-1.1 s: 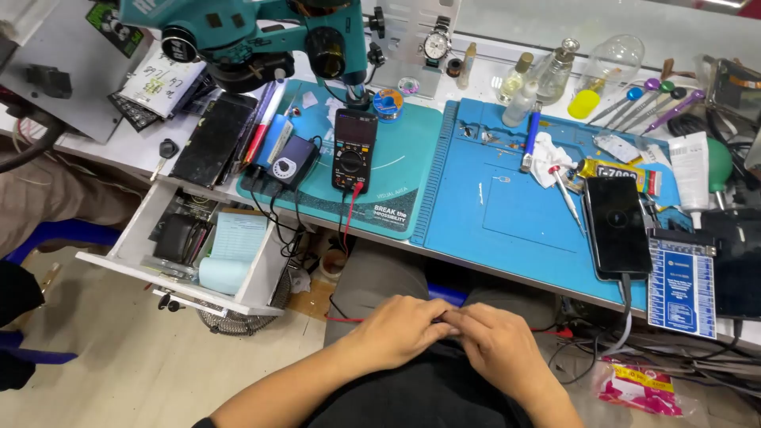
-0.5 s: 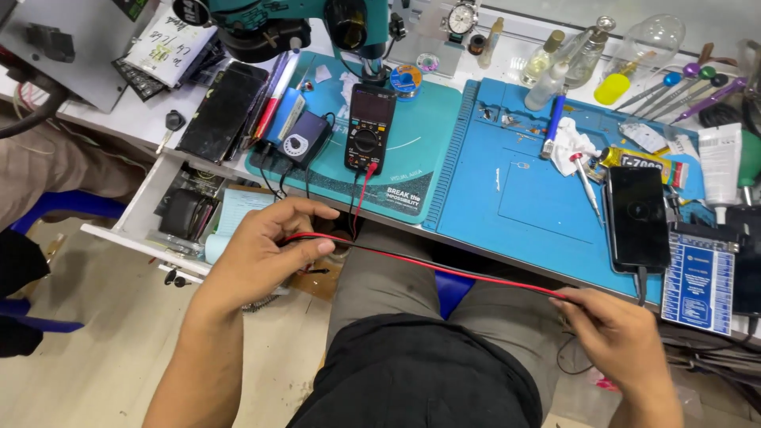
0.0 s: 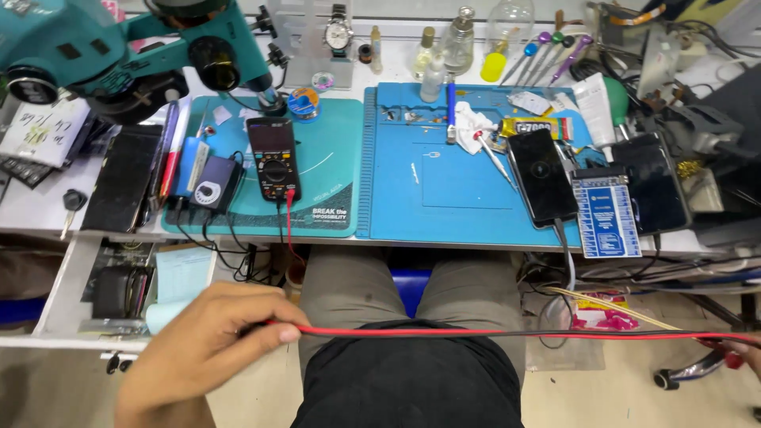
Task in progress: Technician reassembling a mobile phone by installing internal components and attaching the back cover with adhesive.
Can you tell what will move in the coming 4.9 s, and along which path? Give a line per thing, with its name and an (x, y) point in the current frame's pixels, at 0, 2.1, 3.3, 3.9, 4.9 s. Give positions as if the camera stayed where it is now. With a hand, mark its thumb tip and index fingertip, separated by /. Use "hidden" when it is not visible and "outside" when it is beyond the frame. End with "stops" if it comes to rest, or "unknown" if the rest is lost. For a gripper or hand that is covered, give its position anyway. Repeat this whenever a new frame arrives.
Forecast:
red and black test leads: (511, 334) (745, 355) hidden (669, 269) (672, 298)
left hand: (297, 329)/(310, 333) (498, 266)/(513, 230) (365, 293)/(379, 256) (391, 301)/(403, 268) (401, 308)/(411, 277)
right hand: (725, 325)/(717, 319) outside (718, 263)/(719, 258) (668, 268)/(660, 263) (696, 280)/(693, 277)

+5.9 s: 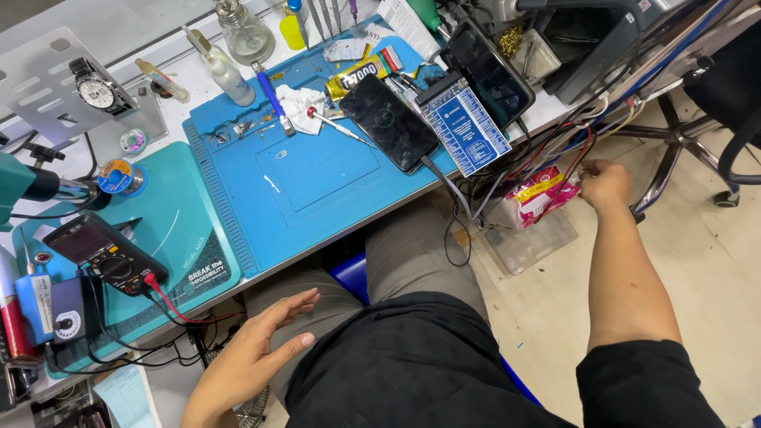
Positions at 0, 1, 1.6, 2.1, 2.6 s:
red and black test leads: (583, 155) (588, 170) (598, 156) (590, 152) (590, 150)
right hand: (585, 172)/(581, 164) (585, 169)/(581, 191) (616, 158)/(609, 176) (588, 163)/(600, 166) (600, 164)/(611, 167)

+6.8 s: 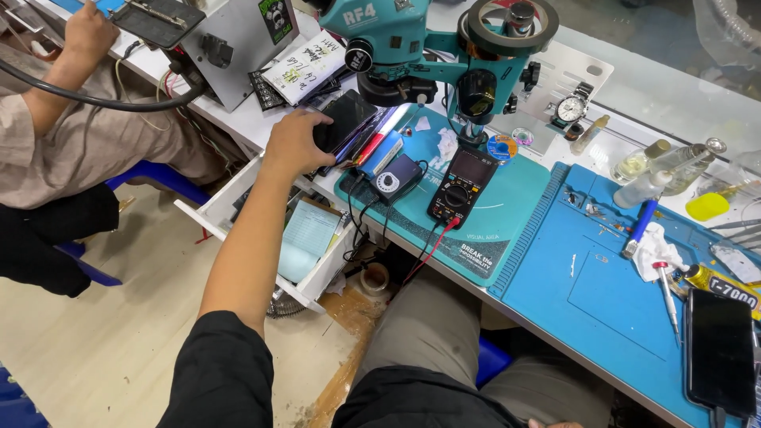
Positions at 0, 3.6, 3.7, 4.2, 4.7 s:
smartphone body: hidden (493, 210) (535, 224) (575, 243) (574, 242)
phone back cover, orange outside and black inside: hidden (495, 210) (539, 224) (586, 245) (585, 245)
left hand: (335, 159)/(331, 124) (443, 211)/(514, 214) (496, 227)/(551, 221) (560, 269)/(576, 223) (571, 273)/(584, 226)

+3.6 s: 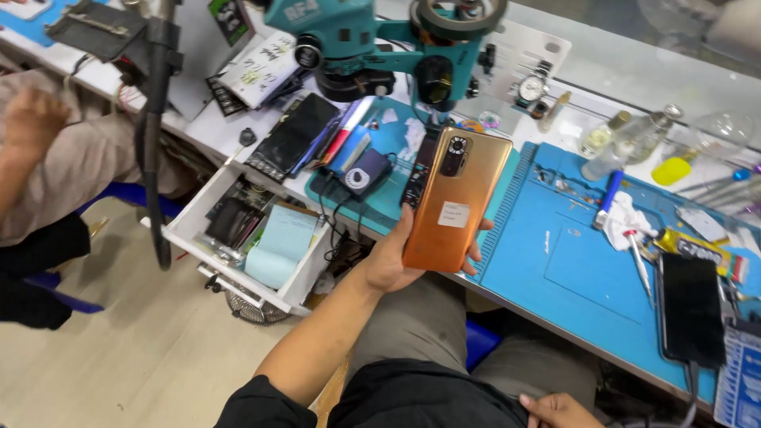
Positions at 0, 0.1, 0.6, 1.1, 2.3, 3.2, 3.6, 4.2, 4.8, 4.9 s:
smartphone body: (457, 201) (498, 211) (539, 224) (537, 223) (532, 213) (447, 220) (505, 249) (559, 293) (558, 289) (556, 287)
phone back cover, orange outside and black inside: (458, 201) (506, 211) (563, 225) (563, 226) (609, 229) (510, 179) stops
left hand: (406, 208)/(480, 202) (460, 218)/(517, 206) (532, 252)/(545, 203) (542, 254)/(553, 207) (518, 210)/(547, 207) (427, 223)/(441, 202) (520, 287)/(506, 215) (542, 316)/(583, 269) (526, 303)/(569, 253) (517, 299)/(555, 245)

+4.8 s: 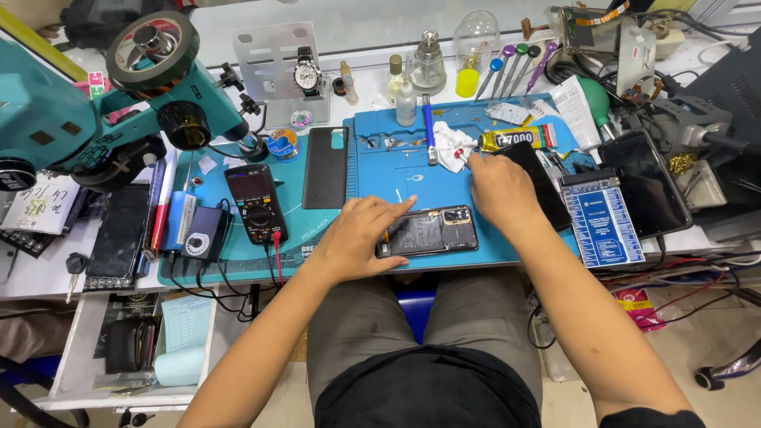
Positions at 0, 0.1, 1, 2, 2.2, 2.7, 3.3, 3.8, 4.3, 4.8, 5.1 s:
silver screwdriver with red cap: (472, 170) (469, 168) (497, 206) stops
left hand: (405, 261)/(411, 200) (397, 262)/(397, 199) (394, 257)/(390, 192) (397, 248)/(391, 200) (385, 217)/(362, 176) (433, 231)/(431, 196) (452, 236)/(454, 215) (453, 237)/(454, 215) (456, 242)/(455, 218) (451, 236)/(447, 217) (450, 234)/(446, 219)
right hand: (481, 179)/(476, 168) (481, 175)/(475, 163) (499, 211)/(503, 189) (481, 207)/(490, 192) (492, 219)/(489, 194) (493, 204)/(503, 197) (498, 205)/(504, 200) (497, 205)/(501, 199) (496, 203)/(502, 200) (483, 208)/(497, 195) (491, 203)/(502, 198)

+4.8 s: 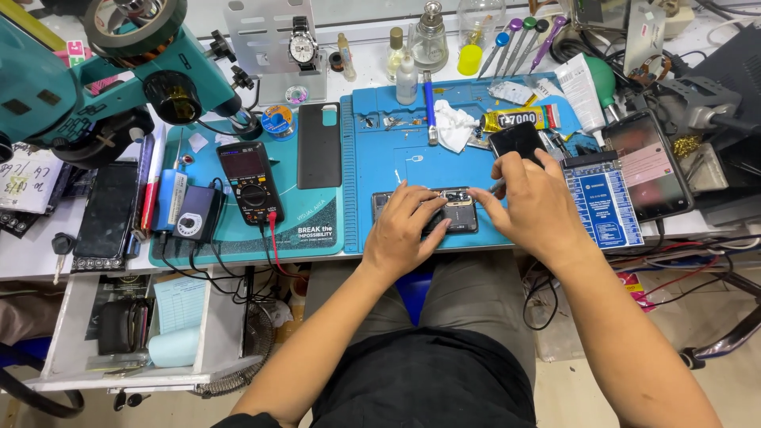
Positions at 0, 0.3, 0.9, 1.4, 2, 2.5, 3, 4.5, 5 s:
silver screwdriver with red cap: (497, 188) (498, 188) (487, 195) (477, 197) (474, 195) (474, 189) (476, 192) (636, 131) hidden
left hand: (448, 220)/(445, 200) (447, 218)/(444, 202) (441, 211)/(439, 208) (441, 212)/(439, 209) (441, 213)/(441, 208) (439, 217)/(442, 208) (439, 217)/(440, 209) (436, 202)/(438, 210) (438, 193)/(440, 195)
right hand: (482, 192)/(497, 178) (490, 187)/(501, 182) (479, 193)/(495, 193) (471, 194)/(481, 194) (463, 196)/(472, 192) (456, 196)/(478, 183) (470, 203)/(473, 189) (638, 130)/(660, 128) (608, 130)/(617, 125)

